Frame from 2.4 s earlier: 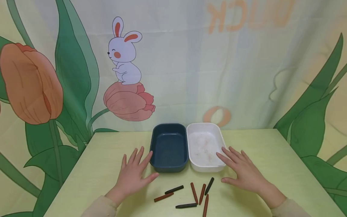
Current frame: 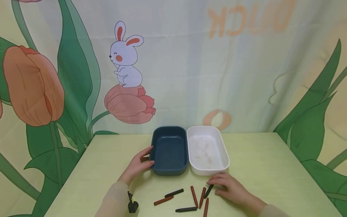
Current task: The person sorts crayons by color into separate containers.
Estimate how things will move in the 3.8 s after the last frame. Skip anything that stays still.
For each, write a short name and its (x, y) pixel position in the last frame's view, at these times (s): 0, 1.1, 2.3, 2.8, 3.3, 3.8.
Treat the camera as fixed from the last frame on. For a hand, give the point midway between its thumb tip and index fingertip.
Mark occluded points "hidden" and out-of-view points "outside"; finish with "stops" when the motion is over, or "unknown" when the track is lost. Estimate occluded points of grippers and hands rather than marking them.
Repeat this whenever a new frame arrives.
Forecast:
black crayon: (209, 190) (215, 189) (196, 165) (185, 154) (179, 147) (175, 147)
right hand: (208, 181) (213, 181) (196, 160) (186, 151) (180, 145) (176, 143)

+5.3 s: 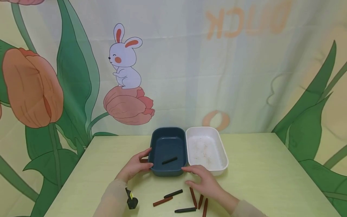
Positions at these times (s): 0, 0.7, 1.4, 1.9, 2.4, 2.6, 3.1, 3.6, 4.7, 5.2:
black crayon: (185, 210) (185, 210) (185, 210) (185, 210) (186, 209) (187, 205) (189, 189) (187, 180) (177, 156) (174, 154)
right hand: (183, 170) (183, 189) (183, 199) (182, 201) (183, 201) (183, 199) (186, 184) (185, 175) (175, 153) (172, 150)

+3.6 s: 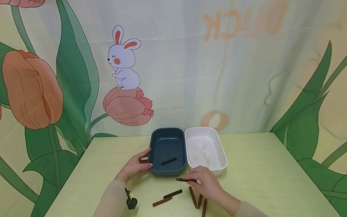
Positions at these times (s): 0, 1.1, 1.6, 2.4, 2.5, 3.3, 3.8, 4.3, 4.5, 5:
black crayon: (186, 180) (176, 157) (173, 154) (172, 168) stops
right hand: (184, 175) (174, 153) (171, 150) (169, 150) (169, 151) (171, 167) (171, 181) (171, 188) stops

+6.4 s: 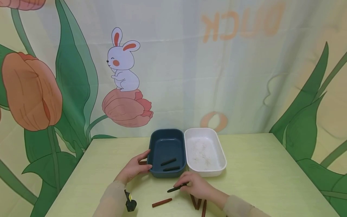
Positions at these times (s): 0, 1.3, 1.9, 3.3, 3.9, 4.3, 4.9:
black crayon: (177, 187) (178, 165) (174, 159) (170, 164) stops
right hand: (177, 181) (177, 161) (174, 155) (172, 148) (178, 150) (189, 149) (204, 145)

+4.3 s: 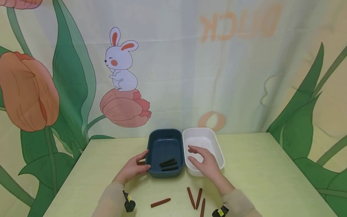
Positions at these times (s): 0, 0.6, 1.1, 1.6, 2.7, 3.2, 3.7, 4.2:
right hand: (187, 149) (202, 145) (212, 143) (214, 145) (216, 150) stops

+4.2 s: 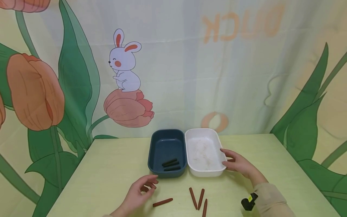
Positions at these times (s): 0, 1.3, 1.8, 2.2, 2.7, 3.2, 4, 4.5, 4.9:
reddish-brown crayon: (163, 203) (163, 202) (163, 198) (170, 193) (183, 183) (195, 174) (200, 158) (199, 146) (200, 146)
left hand: (158, 177) (168, 193) (167, 193) (175, 187) (187, 177) (198, 168) (201, 153) (199, 143) (200, 143)

